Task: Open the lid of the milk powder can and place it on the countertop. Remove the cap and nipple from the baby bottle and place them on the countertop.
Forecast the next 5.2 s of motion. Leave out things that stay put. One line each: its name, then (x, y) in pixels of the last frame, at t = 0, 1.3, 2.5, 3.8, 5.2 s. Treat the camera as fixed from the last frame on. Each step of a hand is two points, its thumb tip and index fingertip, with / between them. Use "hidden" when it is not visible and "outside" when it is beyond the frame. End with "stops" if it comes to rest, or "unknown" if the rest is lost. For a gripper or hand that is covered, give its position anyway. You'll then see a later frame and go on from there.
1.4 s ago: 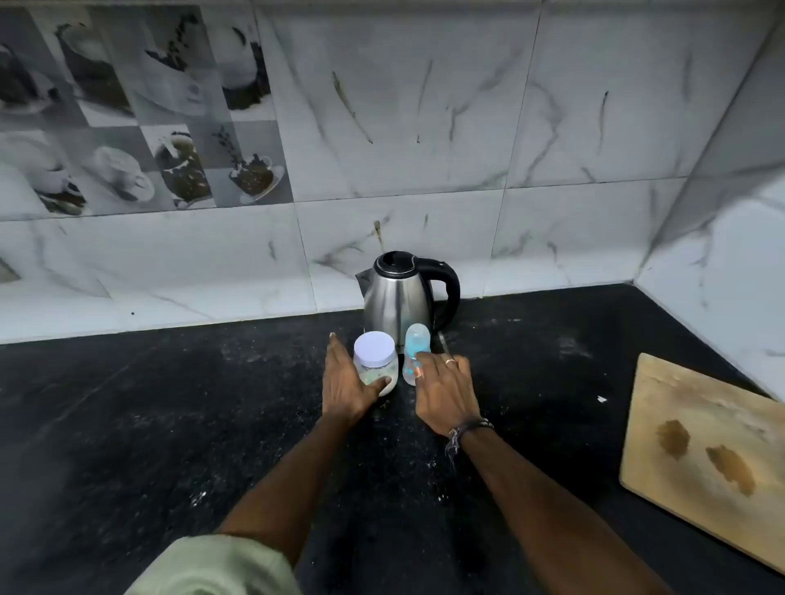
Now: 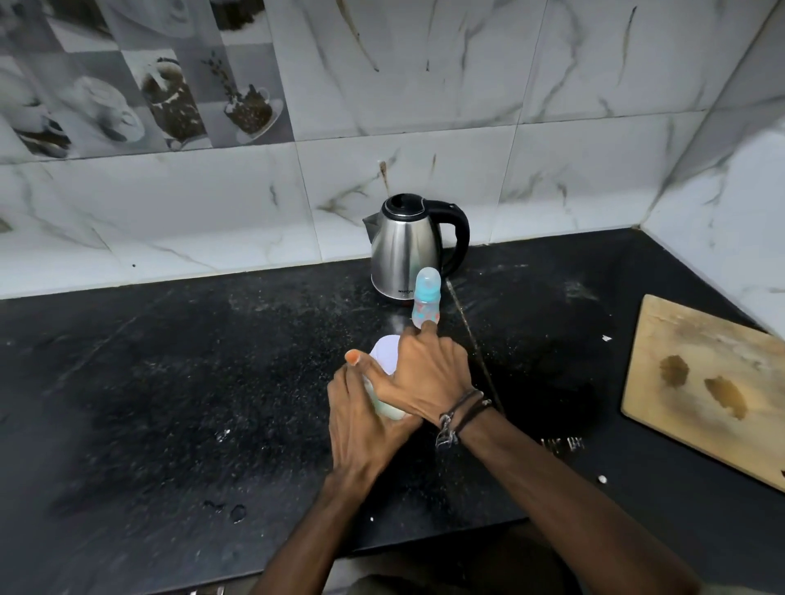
clear milk powder jar: (385, 395) (366, 407) (345, 405) (319, 425) (322, 422)
lavender jar lid: (386, 352) (360, 395) (343, 388) (378, 427) (385, 417)
left hand: (424, 411)/(369, 367) (402, 429)/(363, 366) (381, 426)/(334, 367) (361, 457)/(294, 393) (420, 363)/(385, 333)
right hand: (355, 357)/(407, 348) (368, 403)/(342, 369) (348, 401)/(323, 362) (383, 451)/(392, 410) (424, 292)/(441, 271)

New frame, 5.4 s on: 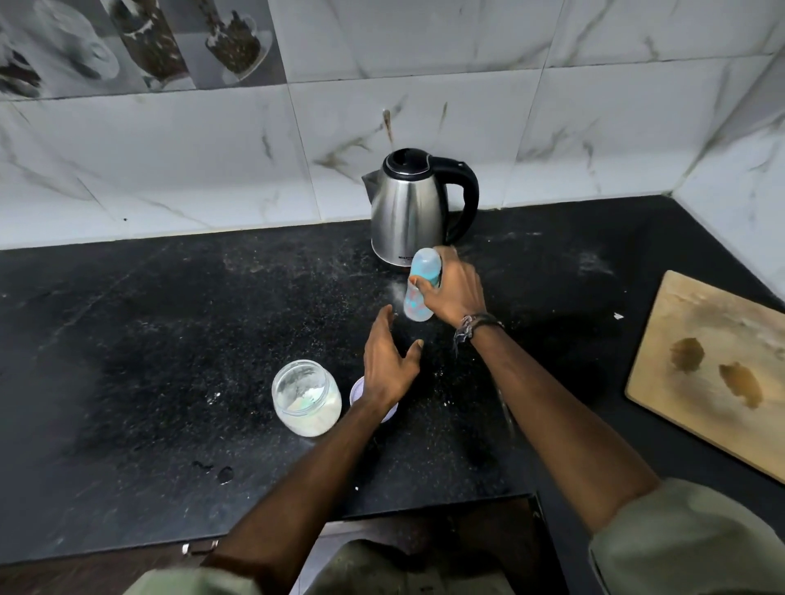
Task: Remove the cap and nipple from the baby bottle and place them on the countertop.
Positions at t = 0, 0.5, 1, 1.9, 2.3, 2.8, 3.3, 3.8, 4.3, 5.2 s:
clear baby bottle: (418, 303) (424, 365) (420, 407) (409, 416) (416, 407) (414, 405) (407, 401) (408, 409) (405, 409) (396, 414)
clear bottle cap: (426, 263) (438, 324) (434, 360) (468, 324) (467, 349) (463, 352) stops
bottle nipple with blue ring: (423, 277) (430, 344) (423, 386) (417, 385) (422, 376) (419, 374) (419, 368) (417, 372) (414, 372) (410, 376)
left hand: (418, 345)/(385, 310) (443, 362)/(428, 339) (446, 399)/(430, 370) (440, 408)/(415, 374) (439, 405)/(417, 374) (437, 404)/(415, 380) (427, 396)/(400, 396) (437, 410)/(411, 382) (431, 409)/(406, 382) (429, 413)/(405, 388)
right hand: (414, 280)/(434, 256) (416, 333)/(441, 317) (412, 348)/(448, 351) (461, 338)/(467, 297) (466, 366)/(471, 336) (451, 349)/(471, 310) (384, 366)/(437, 363) (403, 383)/(423, 371) (398, 384)/(418, 314) (379, 381)/(425, 299)

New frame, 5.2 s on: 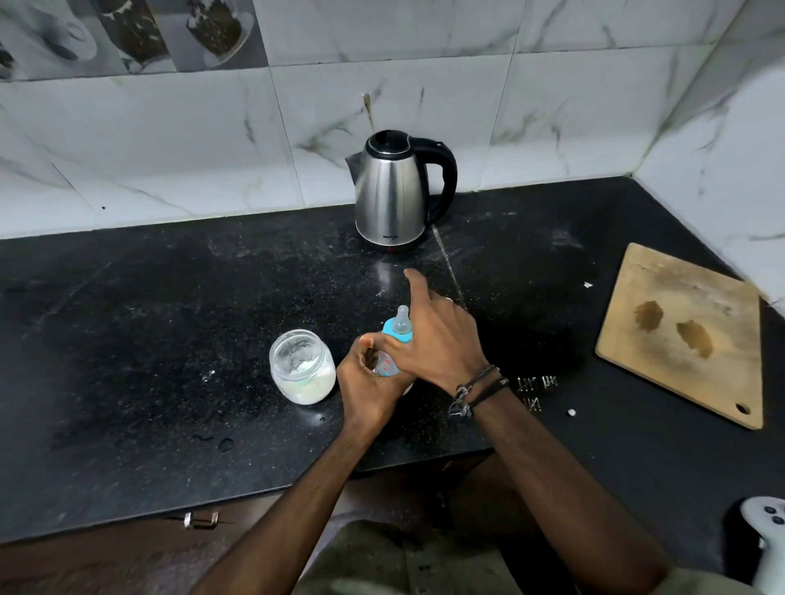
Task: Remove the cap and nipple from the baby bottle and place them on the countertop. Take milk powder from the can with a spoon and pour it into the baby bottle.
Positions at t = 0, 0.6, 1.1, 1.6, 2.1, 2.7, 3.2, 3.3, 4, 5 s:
clear baby bottle: (388, 362) (393, 353) (413, 351) (422, 347) (428, 350) (416, 349) stops
bottle nipple with blue ring: (399, 326) (434, 309) (462, 341) (453, 350) stops
left hand: (416, 369)/(393, 348) (418, 364)/(388, 340) (430, 367)/(406, 338) (436, 371)/(415, 337) (449, 376)/(406, 327) (437, 375)/(392, 324) (367, 347)/(310, 312) (343, 348)/(275, 319) (343, 392)/(268, 349) (338, 386)/(284, 349)
right hand: (370, 337)/(408, 261) (425, 326)/(447, 260) (456, 358)/(471, 299) (452, 368)/(454, 313) (454, 370)/(460, 304) (453, 331)/(455, 306) (406, 302)/(404, 302) (390, 308)/(389, 308) (315, 347)/(308, 340) (324, 359)/(317, 354)

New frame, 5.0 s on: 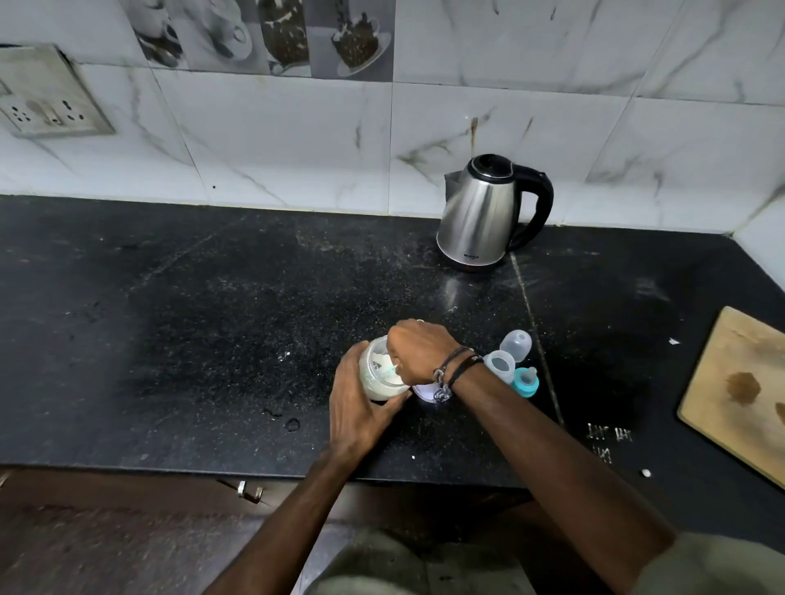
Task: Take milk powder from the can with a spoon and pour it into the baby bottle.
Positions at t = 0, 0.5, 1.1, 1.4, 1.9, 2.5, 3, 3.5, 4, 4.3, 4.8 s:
clear milk powder jar: (381, 372) (384, 347) (406, 345) (411, 347) (411, 344) (411, 344) (412, 348) (412, 351) (401, 354) (392, 358) (383, 369)
pale green measuring scoop: hidden (385, 347) (407, 346) (411, 351) (412, 354) (409, 352) (410, 350) (409, 356) (401, 352) stops
left hand: (414, 391)/(366, 344) (406, 366)/(360, 322) (427, 370)/(383, 318) (431, 374)/(387, 320) (432, 370)/(385, 319) (431, 370)/(387, 319) (433, 374)/(391, 321) (433, 376)/(389, 324) (426, 372)/(379, 329) (422, 373)/(369, 334) (413, 386)/(364, 347)
right hand: (405, 362)/(398, 355) (397, 347)/(405, 340) (419, 351)/(422, 352) (421, 355)/(424, 355) (418, 354)/(420, 358) (422, 352)/(426, 354) (423, 353)/(427, 357) (418, 357)/(422, 360) (425, 348)/(430, 353) stops

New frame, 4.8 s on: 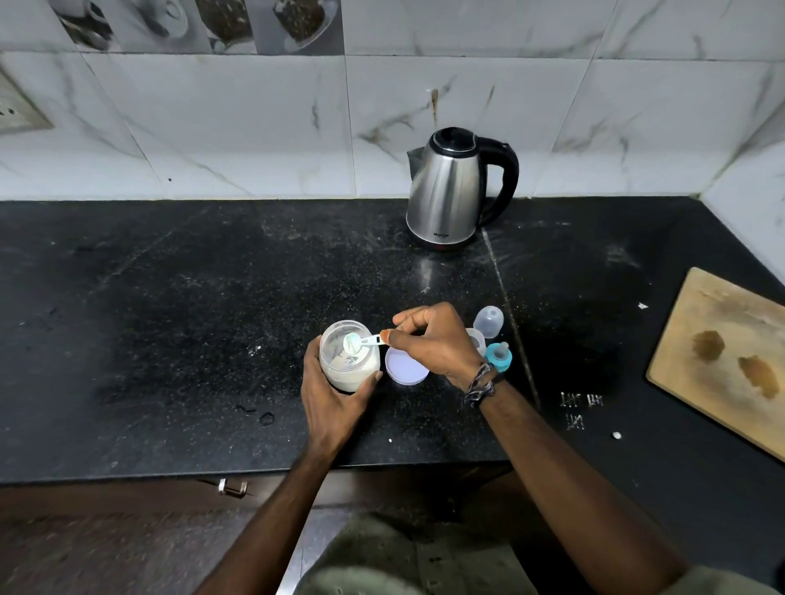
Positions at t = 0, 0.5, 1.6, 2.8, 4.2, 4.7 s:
clear baby bottle: (473, 343) (473, 343) (473, 343) (465, 347) (465, 360) (464, 348)
pale green measuring scoop: (362, 342) (365, 347) (473, 305) (487, 330) (483, 347) (487, 319)
left hand: (382, 372)/(331, 337) (381, 372)/(334, 336) (481, 365)/(412, 301) (476, 352)/(450, 319) (482, 369)/(469, 339) (482, 358)/(458, 327)
right hand: (385, 335)/(396, 343) (383, 340)/(390, 343) (502, 303)/(504, 311) (510, 328)/(522, 336) (478, 355)/(486, 362) (521, 309)/(519, 316)

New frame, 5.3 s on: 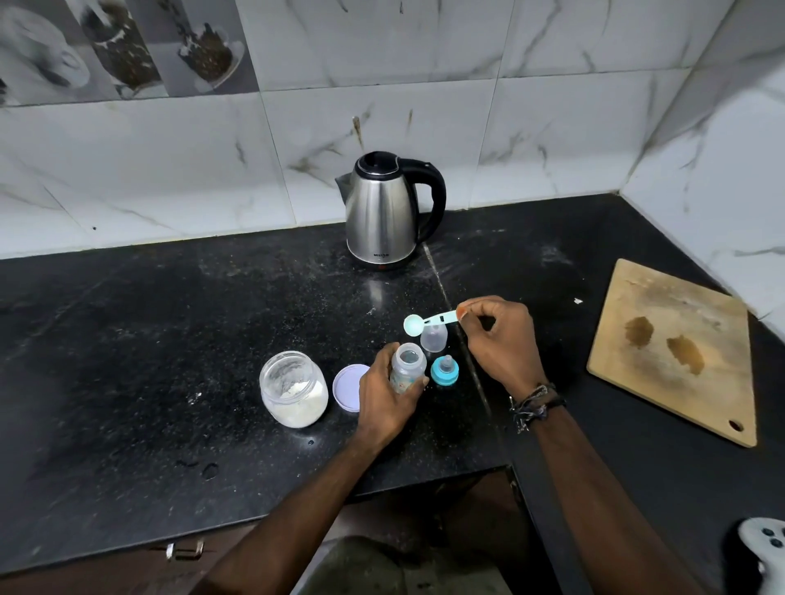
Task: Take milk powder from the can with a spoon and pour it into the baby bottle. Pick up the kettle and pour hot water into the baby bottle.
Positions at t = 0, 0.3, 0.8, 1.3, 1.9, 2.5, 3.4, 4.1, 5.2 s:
clear baby bottle: (407, 368) (409, 367) (409, 367) (409, 367) (409, 367) (409, 367) (409, 367) (405, 354) (375, 300)
pale green measuring scoop: (427, 323) (415, 308) (308, 345) (298, 403) stops
left hand: (429, 378)/(404, 349) (426, 380)/(381, 334) (326, 391)/(251, 350) (314, 407)/(256, 368) (315, 404)/(251, 362) (335, 385)/(295, 339) (427, 383)/(370, 329) (425, 368)/(406, 339) (393, 305)/(369, 285)
right hand: (468, 314)/(456, 317) (457, 299)/(448, 302) (336, 326)/(330, 336) (305, 380)/(305, 376) (298, 342)/(302, 353) (317, 319)/(352, 357) (450, 234)/(430, 274) (439, 180)/(427, 204) (423, 151)/(427, 191)

